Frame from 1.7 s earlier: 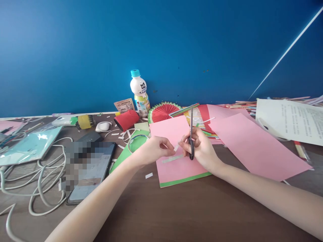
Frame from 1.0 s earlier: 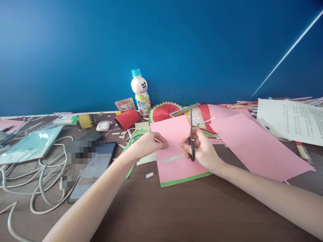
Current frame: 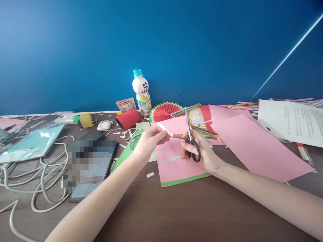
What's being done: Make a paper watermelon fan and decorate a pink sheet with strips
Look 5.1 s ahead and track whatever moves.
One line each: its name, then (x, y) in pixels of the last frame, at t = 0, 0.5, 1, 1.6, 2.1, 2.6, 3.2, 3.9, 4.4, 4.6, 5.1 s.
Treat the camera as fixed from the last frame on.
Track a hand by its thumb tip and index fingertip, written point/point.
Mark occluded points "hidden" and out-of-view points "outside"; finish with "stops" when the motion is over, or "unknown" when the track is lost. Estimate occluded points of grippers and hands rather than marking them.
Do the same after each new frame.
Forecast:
black-handled scissors: (191, 140) (184, 146) (182, 148) stops
short white tape strip: (166, 130) (161, 123) (166, 126) (166, 126) (165, 127) (165, 126) (165, 126) (165, 126) (164, 125) stops
left hand: (169, 131)/(168, 135) (166, 128)/(165, 132) (171, 134)/(170, 136) (170, 135)/(170, 138) (171, 134)/(170, 139) (168, 133)/(169, 136) (170, 134)/(169, 137) (169, 134)/(168, 136) (166, 132)/(169, 136) (164, 130)/(166, 137) (162, 130)/(164, 138)
right hand: (181, 143)/(186, 139) (177, 155)/(179, 149) (177, 160)/(179, 153) stops

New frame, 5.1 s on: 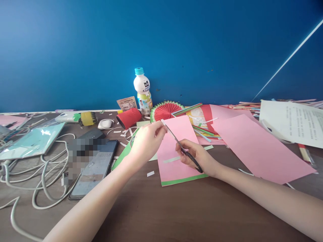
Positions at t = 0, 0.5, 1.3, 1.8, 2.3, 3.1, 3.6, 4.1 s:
left hand: (163, 129)/(165, 137) (161, 122)/(160, 126) (161, 121)/(161, 124) (161, 119)/(161, 123) (161, 119)/(161, 123) (161, 119)/(161, 124) (166, 127)/(162, 124) (165, 130)/(162, 124)

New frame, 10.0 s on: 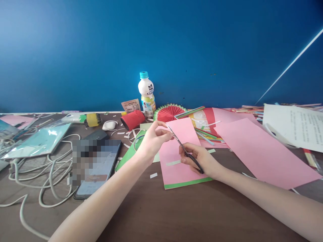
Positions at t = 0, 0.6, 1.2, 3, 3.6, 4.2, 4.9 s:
black-handled scissors: (185, 151) (185, 151) (187, 151) hidden (245, 148) stops
short white tape strip: (167, 130) (167, 130) (167, 130) (181, 134) (188, 141) (189, 142) (192, 145)
left hand: (174, 135)/(168, 128) (175, 135)/(167, 128) (173, 136)/(168, 128) (183, 143)/(180, 130) (189, 150)/(187, 136) (189, 152)/(188, 137) (193, 152)/(191, 138)

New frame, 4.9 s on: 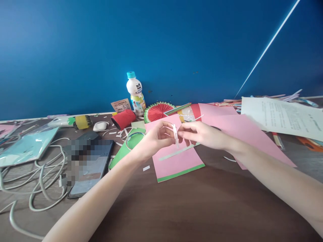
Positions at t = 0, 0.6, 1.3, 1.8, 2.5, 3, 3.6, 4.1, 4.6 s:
short white tape strip: (176, 135) (176, 137) (174, 138) (174, 140) (174, 138) (173, 139) (173, 147) (177, 145) (177, 144)
left hand: (176, 141)/(174, 130) (176, 140)/(174, 132) (173, 136)/(171, 135) (171, 140)/(173, 139) (175, 140)/(173, 142) (176, 141)/(175, 144) (178, 148)/(176, 150) (179, 146)/(177, 150) (178, 143)/(178, 149)
right hand: (179, 133)/(180, 140) (180, 141)/(181, 146) (180, 136)/(179, 139) (177, 140)/(176, 145) (175, 140)/(176, 144) (175, 141)/(175, 145) (179, 147)/(177, 152) (181, 146)/(180, 151) (181, 145)/(180, 150)

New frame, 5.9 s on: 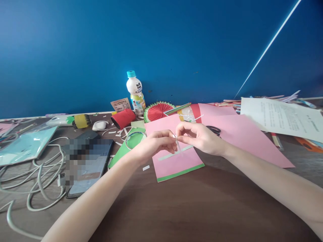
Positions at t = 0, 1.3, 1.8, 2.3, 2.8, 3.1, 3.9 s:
short white tape strip: (177, 143) (175, 141) (178, 135) (175, 138) (180, 145) (179, 141) (178, 141)
left hand: (178, 140)/(176, 143) (173, 137)/(171, 140) (164, 133)/(165, 127) (169, 156)/(171, 137) (176, 160)/(172, 137) (173, 158)/(172, 136) (170, 145)/(168, 129)
right hand: (176, 138)/(178, 140) (179, 138)/(182, 141) (178, 132)/(181, 133) (174, 133)/(177, 135) (179, 141)/(183, 144) (179, 138)/(182, 140) (179, 133)/(180, 136)

